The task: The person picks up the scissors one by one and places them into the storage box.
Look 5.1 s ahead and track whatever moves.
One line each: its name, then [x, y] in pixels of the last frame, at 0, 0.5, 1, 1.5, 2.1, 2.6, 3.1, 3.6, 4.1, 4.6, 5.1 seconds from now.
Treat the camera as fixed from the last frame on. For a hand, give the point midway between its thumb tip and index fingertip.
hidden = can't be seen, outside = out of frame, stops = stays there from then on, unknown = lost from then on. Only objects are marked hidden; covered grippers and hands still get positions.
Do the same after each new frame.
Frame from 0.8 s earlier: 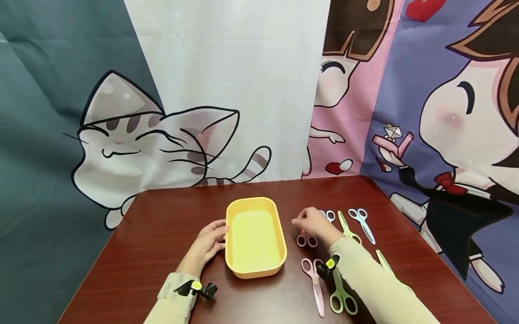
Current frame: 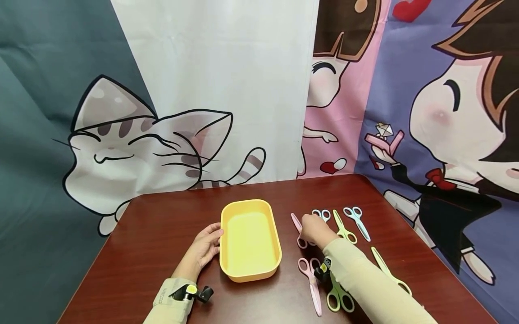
small pink scissors: [301, 230] [299, 230] [293, 222] [270, 201] [241, 210] [238, 219] [237, 222] [238, 222] [238, 222] [226, 227] [226, 227]
right hand: [307, 236] [307, 236] [303, 229] [279, 206] [251, 210] [248, 220] [249, 223] [249, 224] [250, 225] [264, 199] [313, 211]

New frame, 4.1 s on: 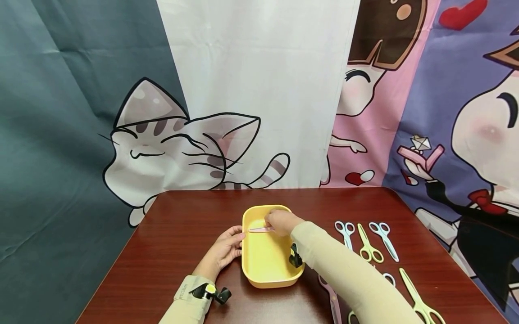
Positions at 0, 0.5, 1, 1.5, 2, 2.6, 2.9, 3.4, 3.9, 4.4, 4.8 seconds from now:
small blue scissors: [346, 235] [346, 235] [346, 235] [347, 239] [345, 235] [308, 212] [285, 213] [267, 230] [267, 240] stops
right hand: [270, 231] [286, 206] [337, 223] [346, 239] [345, 236] [307, 216] [286, 216] [270, 233] [270, 240] stops

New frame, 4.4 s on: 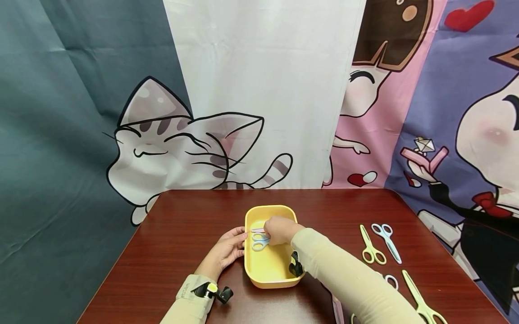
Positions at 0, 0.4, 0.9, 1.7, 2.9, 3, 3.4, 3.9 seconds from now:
light green scissors: [370, 247] [370, 247] [370, 247] hidden [369, 246] [362, 240] [333, 220] [290, 223]
right hand: [272, 241] [271, 241] [271, 242] [313, 210] [370, 242] unknown

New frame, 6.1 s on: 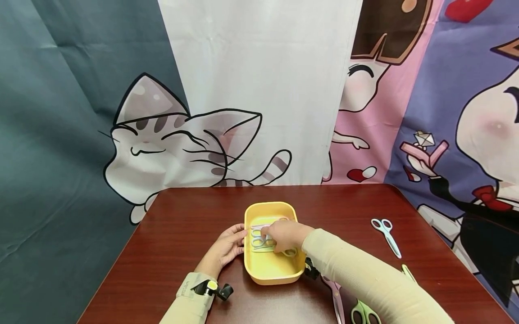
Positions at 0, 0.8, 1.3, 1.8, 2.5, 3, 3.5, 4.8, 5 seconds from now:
light blue scissors: [387, 234] [387, 234] [387, 234] [381, 229] [301, 214] [274, 237] [271, 262] stops
right hand: [269, 246] [370, 212] [389, 236] [382, 230] [302, 219] [275, 242] [277, 262] [275, 254] [292, 240]

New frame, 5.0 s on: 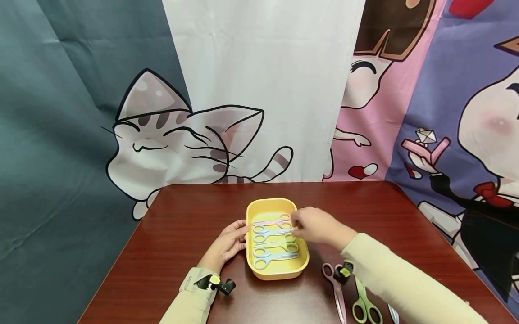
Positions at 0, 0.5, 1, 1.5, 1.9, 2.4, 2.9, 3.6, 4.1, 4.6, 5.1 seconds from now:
large pink scissors: [337, 288] [337, 288] [337, 286] [330, 244] [300, 211] [276, 215] [271, 221] stops
right hand: [294, 236] [337, 281] [339, 281] [329, 244] [300, 215] [277, 214] [269, 223] [269, 224] [270, 221] [311, 216] [358, 269]

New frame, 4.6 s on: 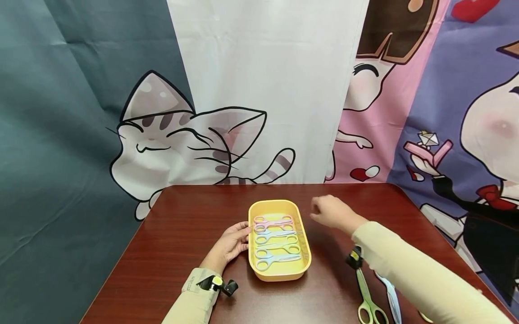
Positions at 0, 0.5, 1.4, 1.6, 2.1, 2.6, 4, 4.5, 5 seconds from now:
light green scissors: [367, 300] [367, 299] [350, 264] [337, 242] [293, 219] [279, 231] stops
right hand: [313, 217] [360, 271] [343, 247] [329, 230] [281, 218] [265, 232] [294, 221] [367, 259] [396, 292]

